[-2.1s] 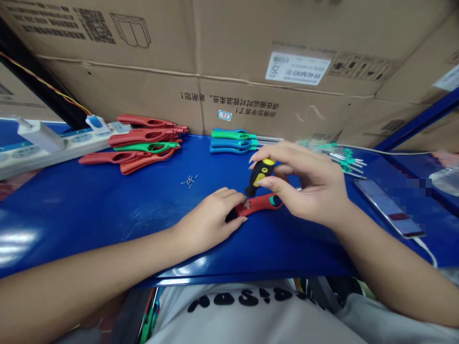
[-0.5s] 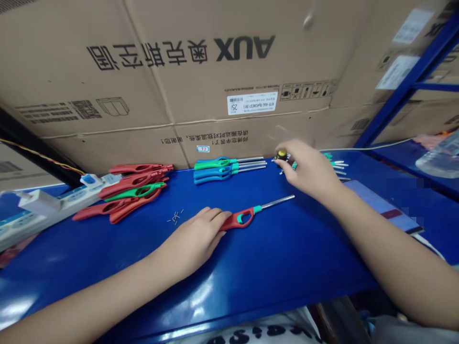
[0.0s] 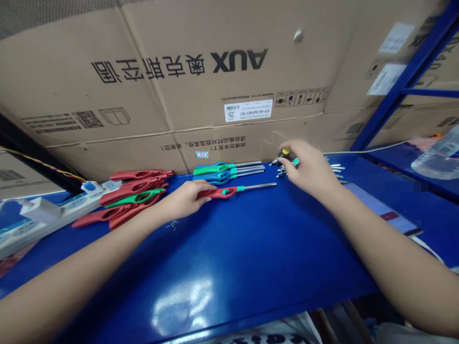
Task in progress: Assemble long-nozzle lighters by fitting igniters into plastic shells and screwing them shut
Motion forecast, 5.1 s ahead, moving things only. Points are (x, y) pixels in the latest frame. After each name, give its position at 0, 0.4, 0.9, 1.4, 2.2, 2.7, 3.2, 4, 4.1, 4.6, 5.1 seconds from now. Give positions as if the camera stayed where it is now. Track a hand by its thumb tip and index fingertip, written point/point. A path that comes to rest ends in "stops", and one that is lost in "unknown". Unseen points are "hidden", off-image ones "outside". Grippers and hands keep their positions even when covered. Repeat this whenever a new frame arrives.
black and yellow screwdriver: (283, 153) (279, 159) (278, 173) (275, 178) (273, 176) (270, 179) stops
red plastic shell half: hidden hidden hidden hidden hidden hidden (140, 181) (141, 179) (139, 178) (215, 221) (226, 229)
red plastic shell half: hidden hidden hidden hidden hidden hidden (139, 186) (141, 183) (139, 182) (213, 228) (226, 236)
left hand: (212, 197)/(219, 191) (210, 194)/(219, 190) (213, 195)/(221, 189) (213, 194)/(220, 190) (212, 194)/(218, 188) (155, 174)/(148, 179) (138, 193)/(136, 183) (149, 189)/(139, 185) (149, 188)/(137, 187) (219, 234)/(220, 220) (222, 243)/(225, 219)
right hand: (282, 159)/(278, 153) (278, 165)/(273, 161) (277, 176)/(270, 172) (276, 184)/(268, 180) (277, 185)/(270, 178) (267, 192)/(256, 191) (259, 202)/(252, 201) (256, 204)/(249, 204) (257, 204)/(249, 204) (242, 225)/(230, 206) (248, 238)/(254, 226)

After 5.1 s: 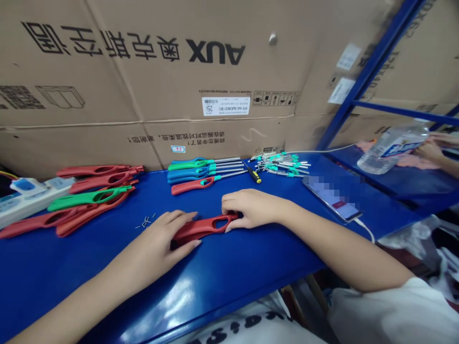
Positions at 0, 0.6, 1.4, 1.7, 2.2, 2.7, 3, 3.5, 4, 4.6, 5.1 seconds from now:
red plastic shell half: (203, 225) (198, 218) (198, 211) (199, 210) (202, 211) (202, 213) stops
red plastic shell half: (204, 231) (198, 224) (206, 235) (210, 241) (207, 235) (206, 231) (209, 230) (204, 232) (201, 231) (198, 233) (192, 234)
igniter with wires and metal nozzle: hidden hidden hidden hidden hidden hidden hidden hidden (286, 161) (262, 150) (216, 201)
left hand: (199, 239)/(202, 215) (195, 232)/(201, 218) (192, 218)/(195, 217) (192, 215)/(194, 206) (206, 248)/(210, 221) (200, 241)/(206, 229) (200, 241)/(206, 231) (194, 242)/(200, 234) (189, 243)/(197, 235) (190, 245)/(202, 225) (191, 220)/(192, 193)
right hand: (225, 231)/(232, 219) (221, 214)/(225, 213) (225, 215)/(237, 221) (225, 225)/(240, 223) (225, 222)/(215, 211) (223, 219)/(221, 219) (225, 201)/(222, 200) (284, 166)/(283, 165) (284, 161)/(284, 160) (262, 154)/(264, 154) (217, 207)/(219, 207)

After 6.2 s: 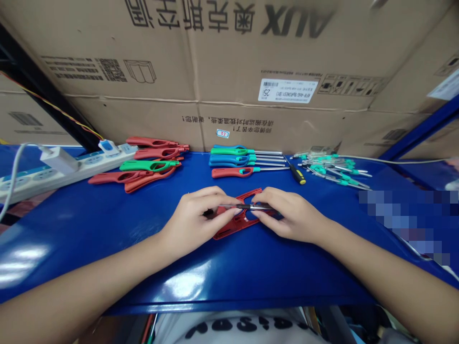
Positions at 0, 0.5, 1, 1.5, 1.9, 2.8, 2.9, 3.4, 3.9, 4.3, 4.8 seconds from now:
red plastic shell half: (236, 223) (236, 223) (236, 223) (236, 223) (236, 223) (247, 229) (246, 229) (240, 225) (236, 227) stops
igniter with wires and metal nozzle: (251, 207) (250, 210) (249, 215) (247, 223) (249, 225) (276, 195) (279, 191) (280, 192) (278, 199) stops
left hand: (237, 210)/(243, 204) (240, 214)/(245, 210) (242, 219)/(247, 216) (242, 230)/(247, 227) (246, 232)/(248, 229) (248, 243)/(247, 205) (244, 243)/(247, 205) (239, 226)/(244, 204) (244, 210)/(243, 215) (241, 206)/(242, 203) (238, 206)/(243, 200)
right hand: (256, 215)/(252, 206) (257, 216)/(250, 211) (260, 217)/(249, 212) (262, 222)/(245, 220) (253, 229)/(248, 229) (272, 198)/(286, 201) (277, 193)/(290, 197) (277, 194)/(290, 197) (274, 202)/(288, 200) (277, 205)/(282, 201) (277, 204)/(279, 201)

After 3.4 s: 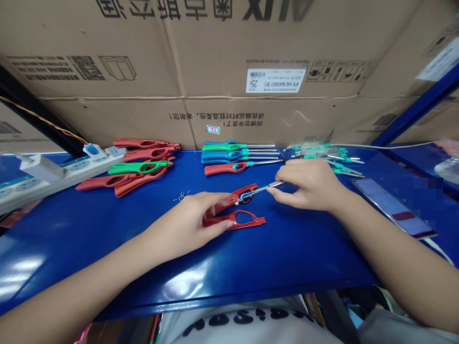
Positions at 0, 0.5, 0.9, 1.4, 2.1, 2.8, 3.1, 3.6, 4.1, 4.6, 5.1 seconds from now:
igniter with wires and metal nozzle: (273, 185) (270, 192) (271, 194) (268, 194) (268, 194) (267, 196) (265, 197) (254, 219) (249, 223) (254, 222) (262, 225)
left hand: (232, 222)/(237, 199) (236, 206)/(236, 211) (232, 202)/(234, 199) (229, 202)/(234, 195) (232, 210)/(236, 201) (232, 216)/(242, 203) (232, 224)/(242, 207) (227, 206)/(227, 201) (225, 204)/(223, 198) (223, 196)/(219, 194) (233, 204)/(227, 198)
right hand: (269, 187)/(283, 189) (266, 196)/(280, 193) (269, 198)/(275, 194) (270, 197)/(272, 194) (271, 196)/(274, 193) (269, 199)/(271, 196) (268, 200)/(271, 197) (257, 220)/(264, 228) (253, 222)/(263, 237) (251, 236)/(255, 239) (249, 213)/(243, 209)

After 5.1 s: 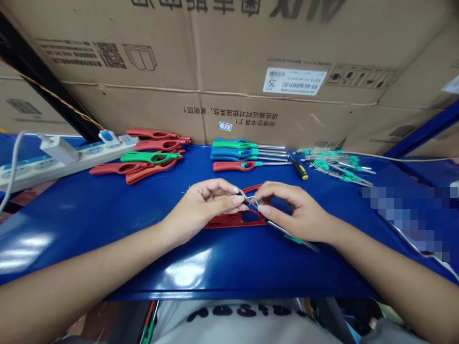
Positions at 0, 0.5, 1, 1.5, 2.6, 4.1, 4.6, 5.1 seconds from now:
igniter with wires and metal nozzle: (273, 225) (278, 233) (281, 230) (279, 233) (271, 224) (271, 219) (264, 221) (261, 221)
left hand: (245, 200)/(238, 194) (250, 211)/(245, 203) (247, 197)/(250, 200) (250, 213)/(251, 204) (242, 208)/(242, 204) (229, 219)/(235, 219) (228, 225)/(237, 223) (227, 223)/(235, 223)
right hand: (259, 211)/(253, 206) (257, 211)/(260, 213) (260, 202)/(264, 205) (260, 218)/(263, 218) (280, 230)/(282, 231) (273, 223)/(273, 219) (259, 225)/(258, 224) (258, 223)/(256, 223)

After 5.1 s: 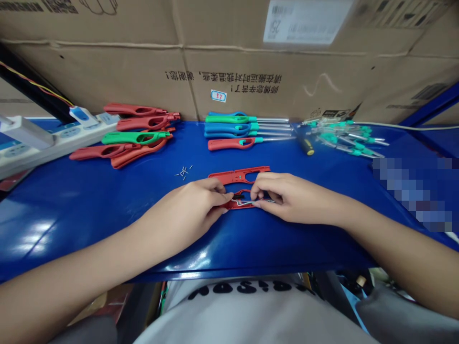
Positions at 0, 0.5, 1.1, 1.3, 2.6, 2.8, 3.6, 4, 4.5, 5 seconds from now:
red plastic shell half: (233, 204) (232, 203) (233, 203) (233, 202) (240, 197) stops
igniter with wires and metal nozzle: (262, 202) (265, 203) (265, 203) (264, 202) (267, 198) (267, 198) (267, 200) (267, 201) (279, 193) (281, 192)
left hand: (224, 205)/(234, 205) (224, 205)/(234, 205) (227, 204)/(229, 206) (227, 205)/(234, 198) (228, 208)/(247, 204) (231, 207)/(250, 204) (232, 207)/(247, 204) (230, 207)/(248, 203) (231, 205)/(249, 203) (231, 203)/(248, 196)
right hand: (258, 204)/(256, 204) (264, 210)/(258, 209) (259, 213)/(258, 209) (257, 209)/(259, 207) (261, 205)/(257, 205) (262, 205)/(256, 204) (263, 206)/(252, 207) (263, 207)/(250, 205) (315, 140)/(309, 135) (332, 139)/(330, 134)

